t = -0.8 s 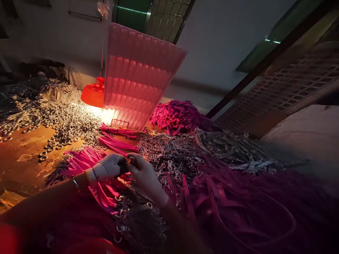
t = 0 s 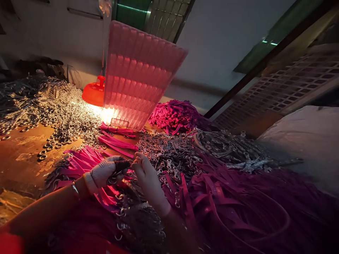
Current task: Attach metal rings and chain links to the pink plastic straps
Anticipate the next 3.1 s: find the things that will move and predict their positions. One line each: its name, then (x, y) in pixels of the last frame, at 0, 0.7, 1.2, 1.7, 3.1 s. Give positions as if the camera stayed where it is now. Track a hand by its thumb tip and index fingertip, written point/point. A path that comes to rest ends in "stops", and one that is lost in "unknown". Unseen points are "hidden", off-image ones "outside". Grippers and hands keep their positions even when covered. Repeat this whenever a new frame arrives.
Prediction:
handful of metal rings: (116, 176) (124, 172) hidden hidden hidden
pink plastic strap: (126, 161) (126, 161) (126, 161) hidden (114, 173)
metal chain link: (132, 163) (139, 165) (150, 168) (144, 166) (125, 165)
left hand: (130, 163)/(126, 168) (135, 158)/(133, 161) (137, 150)/(134, 152) unknown
right hand: (135, 163)/(133, 156) (142, 166)/(138, 171) (155, 168)/(151, 165) (148, 167)/(144, 163) (127, 166)/(126, 160)

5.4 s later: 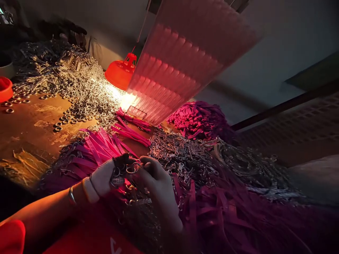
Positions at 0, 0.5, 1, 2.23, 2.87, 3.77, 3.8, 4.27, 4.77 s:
handful of metal rings: (119, 177) (125, 172) (117, 176) (141, 169) hidden hidden hidden hidden hidden
pink plastic strap: hidden hidden hidden hidden hidden (129, 173) (128, 173) (122, 175) hidden
metal chain link: (137, 167) (139, 166) (141, 164) (153, 169) (170, 168) (142, 164) (140, 164) (133, 168) hidden
left hand: (130, 169)/(135, 164) (132, 170)/(138, 161) (131, 159)/(138, 166) (153, 162)/(151, 166) unknown
right hand: (139, 168)/(139, 161) (141, 168)/(141, 162) (144, 165)/(145, 161) (153, 169)/(150, 173) (178, 173)/(172, 166) (141, 171)/(141, 159) (140, 172)/(140, 160) (132, 173)/(132, 170) (166, 192)/(167, 190)

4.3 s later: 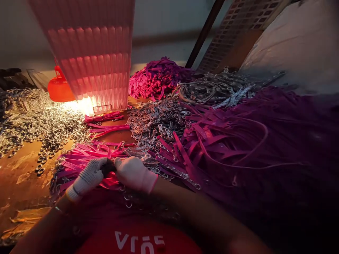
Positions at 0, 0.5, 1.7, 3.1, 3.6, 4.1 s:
metal chain link: hidden hidden (111, 164) (147, 145) (127, 144) (120, 155)
right hand: (116, 168)/(117, 166) (155, 162)/(156, 160) (112, 164)/(108, 159) (150, 143)/(149, 151) (132, 145)/(128, 142) (123, 161)/(118, 157)

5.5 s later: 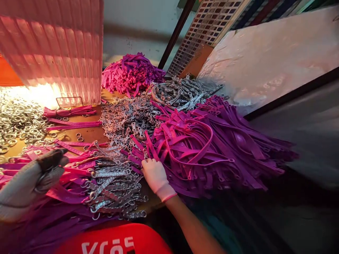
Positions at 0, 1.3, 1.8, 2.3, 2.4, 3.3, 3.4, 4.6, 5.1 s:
pink plastic strap: hidden hidden (75, 130) (78, 127) (76, 145) (66, 163) (71, 172) hidden hidden
metal chain link: (145, 158) (88, 175) (98, 163) (104, 154) (100, 149) (82, 170) (81, 169) hidden hidden
left hand: (69, 154)/(71, 166) (80, 194)/(80, 191) (97, 126)/(96, 132) (97, 129)/(97, 129) (95, 134)/(92, 139) (76, 179)/(82, 178) (77, 181)/(83, 178) unknown
right hand: (144, 166)/(142, 165) (89, 178)/(93, 184) (104, 164)/(100, 162) (109, 159)/(103, 155) (104, 152)/(99, 148) (89, 172)/(83, 169) (87, 174)/(83, 171) (144, 114)/(144, 117) (167, 96)/(174, 102)

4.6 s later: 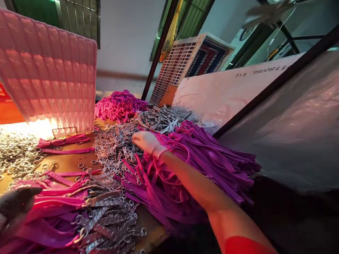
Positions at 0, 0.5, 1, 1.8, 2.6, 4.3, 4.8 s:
metal chain link: hidden (155, 130) (80, 185) (72, 199) (104, 174) (68, 212) hidden
right hand: (133, 141)/(133, 144) (151, 125)/(157, 130) (90, 181)/(85, 183) (73, 205)/(79, 208) (110, 173)/(106, 171) (69, 222)/(76, 214) (144, 132)/(145, 132)

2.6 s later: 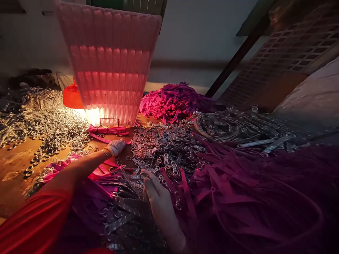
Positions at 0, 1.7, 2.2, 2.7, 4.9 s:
metal chain link: (138, 174) (100, 195) hidden hidden hidden
metal chain link: hidden hidden (211, 130) (191, 135) (140, 171)
right hand: (145, 177)/(140, 171) (99, 204)/(106, 199) (206, 139)/(208, 140) (182, 136)/(183, 138) (141, 170)/(139, 177)

